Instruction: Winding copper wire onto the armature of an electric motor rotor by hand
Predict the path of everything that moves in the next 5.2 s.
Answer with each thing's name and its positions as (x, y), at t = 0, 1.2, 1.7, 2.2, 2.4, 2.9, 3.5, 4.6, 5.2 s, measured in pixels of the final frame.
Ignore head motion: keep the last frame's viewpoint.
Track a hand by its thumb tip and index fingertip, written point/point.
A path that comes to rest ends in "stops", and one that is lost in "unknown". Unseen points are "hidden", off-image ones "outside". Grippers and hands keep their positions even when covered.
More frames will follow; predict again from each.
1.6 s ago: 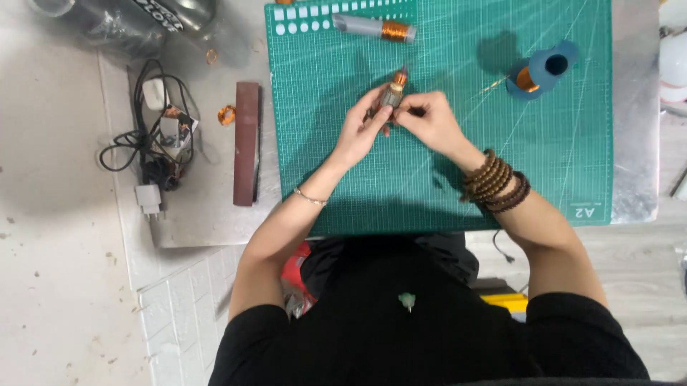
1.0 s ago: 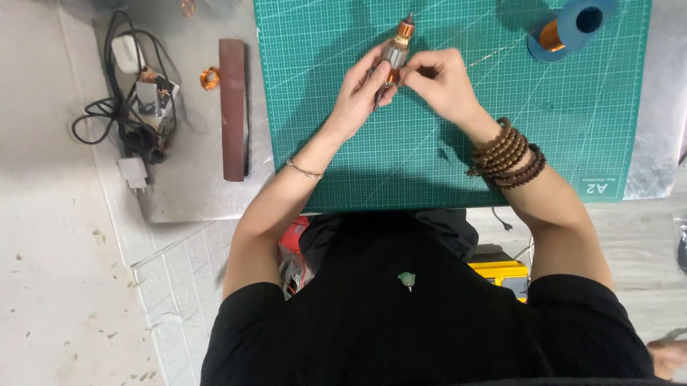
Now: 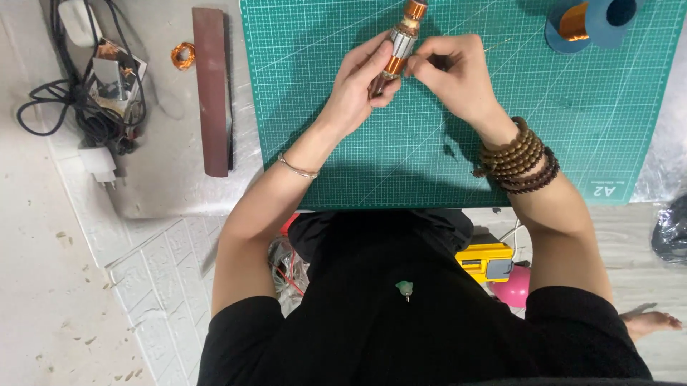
left hand: (390, 47)/(415, 33) (399, 60)/(414, 29) (395, 73)/(414, 36) (400, 54)/(419, 38) (399, 44)/(422, 37) (395, 37)/(414, 22) (393, 41)/(415, 24) (392, 60)/(410, 42) (396, 64)/(409, 47)
right hand: (406, 58)/(404, 74) (404, 63)/(406, 81) (403, 68)/(407, 88) (405, 65)/(408, 85) (406, 63)/(407, 82) (405, 60)/(403, 80) (409, 60)/(408, 77) (404, 70)/(404, 86) (405, 72)/(406, 87)

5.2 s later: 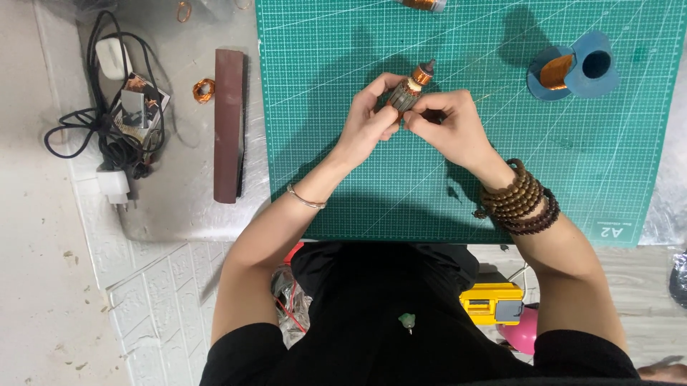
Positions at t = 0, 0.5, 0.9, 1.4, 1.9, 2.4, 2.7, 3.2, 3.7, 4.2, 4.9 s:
left hand: (398, 111)/(411, 97) (404, 115)/(409, 101) (400, 116)/(409, 97) (403, 104)/(413, 69) (393, 96)/(412, 68) (400, 93)/(417, 73) (403, 95)/(416, 69) (408, 101)/(418, 75) (402, 105)/(417, 81) (402, 105)/(417, 84) (405, 109)/(416, 90)
right hand: (407, 118)/(407, 131) (405, 119)/(406, 131) (406, 117)/(405, 129) (407, 104)/(406, 119) (409, 101)/(413, 118) (408, 104)/(410, 120) (408, 105)/(409, 120) (409, 106)/(410, 123) (407, 110)/(407, 125) (408, 110)/(408, 125) (403, 111)/(409, 130)

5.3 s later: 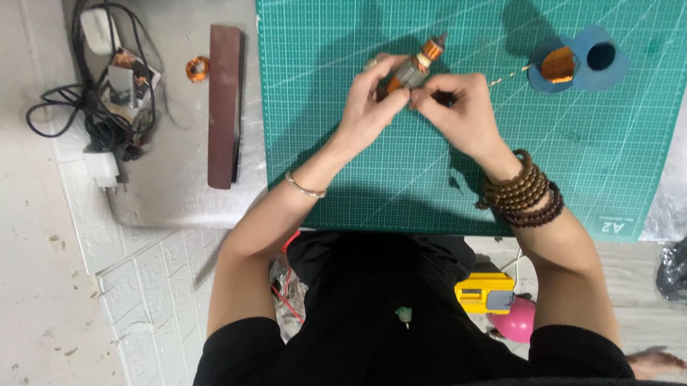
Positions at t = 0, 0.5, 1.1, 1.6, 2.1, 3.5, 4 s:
left hand: (409, 93)/(419, 72) (399, 83)/(421, 70) (404, 76)/(425, 60) (415, 84)/(428, 65) (418, 86)/(426, 63) (406, 72)/(423, 58) (419, 85)/(427, 59)

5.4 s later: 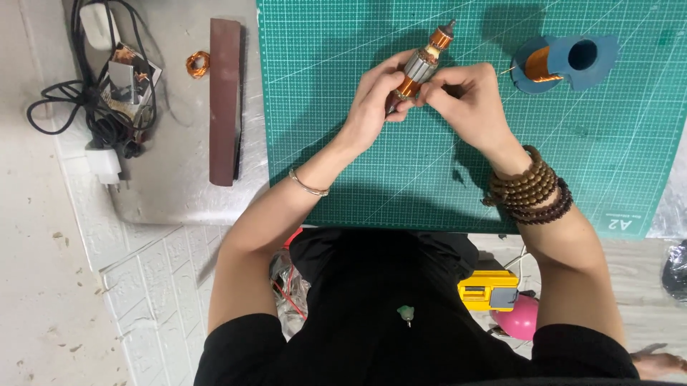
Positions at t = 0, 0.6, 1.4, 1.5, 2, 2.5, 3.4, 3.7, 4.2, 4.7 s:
blue spool of copper wire: (559, 61) (559, 61) (559, 61) (559, 61) (559, 61) (559, 61) (550, 62) (544, 59) stops
left hand: (402, 74)/(426, 57) (404, 83)/(426, 71) (413, 91)/(428, 76) (414, 92)/(428, 78) (413, 97)/(430, 75) (415, 98)/(430, 76) (412, 72)/(428, 44) (409, 73)/(429, 53) (408, 84)/(429, 63) (410, 94)/(428, 62)
right hand: (421, 88)/(417, 105) (416, 95)/(411, 110) (415, 97)/(411, 113) (414, 98)/(411, 115) (414, 99)/(410, 114) (414, 102)/(411, 114) (424, 86)/(421, 105) (422, 86)/(420, 108) (417, 95)/(414, 114) (416, 96)/(413, 115)

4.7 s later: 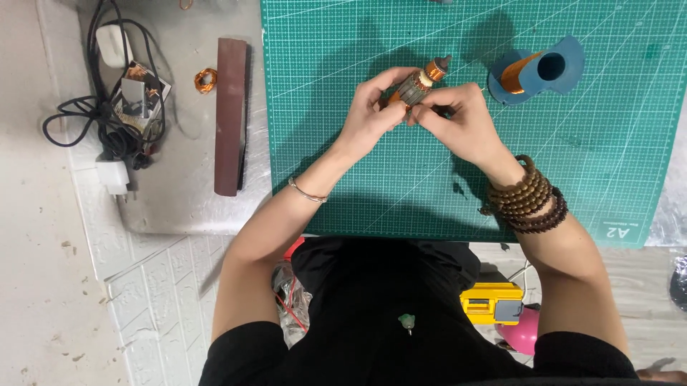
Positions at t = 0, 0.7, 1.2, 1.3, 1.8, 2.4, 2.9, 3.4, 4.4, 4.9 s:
blue spool of copper wire: (532, 73) (532, 73) (532, 73) (532, 73) (532, 73) (521, 71) (516, 72) (514, 72) (505, 82) (505, 82)
left hand: (407, 107)/(424, 77) (404, 110)/(424, 80) (406, 112)/(424, 82) (409, 111)/(424, 80) (415, 95)/(424, 64) (403, 82)/(424, 66) (402, 82)/(422, 73) (409, 88)/(427, 67) (404, 88)/(421, 66) (408, 103)/(421, 74)
right hand: (412, 108)/(409, 126) (413, 110)/(416, 130) (414, 110)/(415, 130) (414, 108)/(416, 130) (419, 101)/(422, 123) (419, 99)/(418, 119) (419, 100)/(419, 120) (419, 100)/(419, 120) (423, 98)/(424, 121) (417, 103)/(420, 123)

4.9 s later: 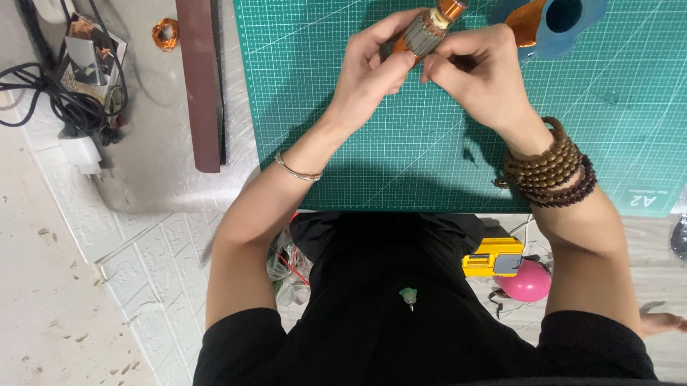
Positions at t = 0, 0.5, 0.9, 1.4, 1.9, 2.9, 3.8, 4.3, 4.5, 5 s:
left hand: (414, 55)/(432, 16) (425, 65)/(436, 26) (424, 64)/(437, 33) (414, 43)/(437, 5) (411, 49)/(438, 16) (417, 63)/(439, 26) (415, 41)/(440, 12) (410, 35)/(436, 13) (409, 38)/(433, 13) (412, 40)/(435, 25)

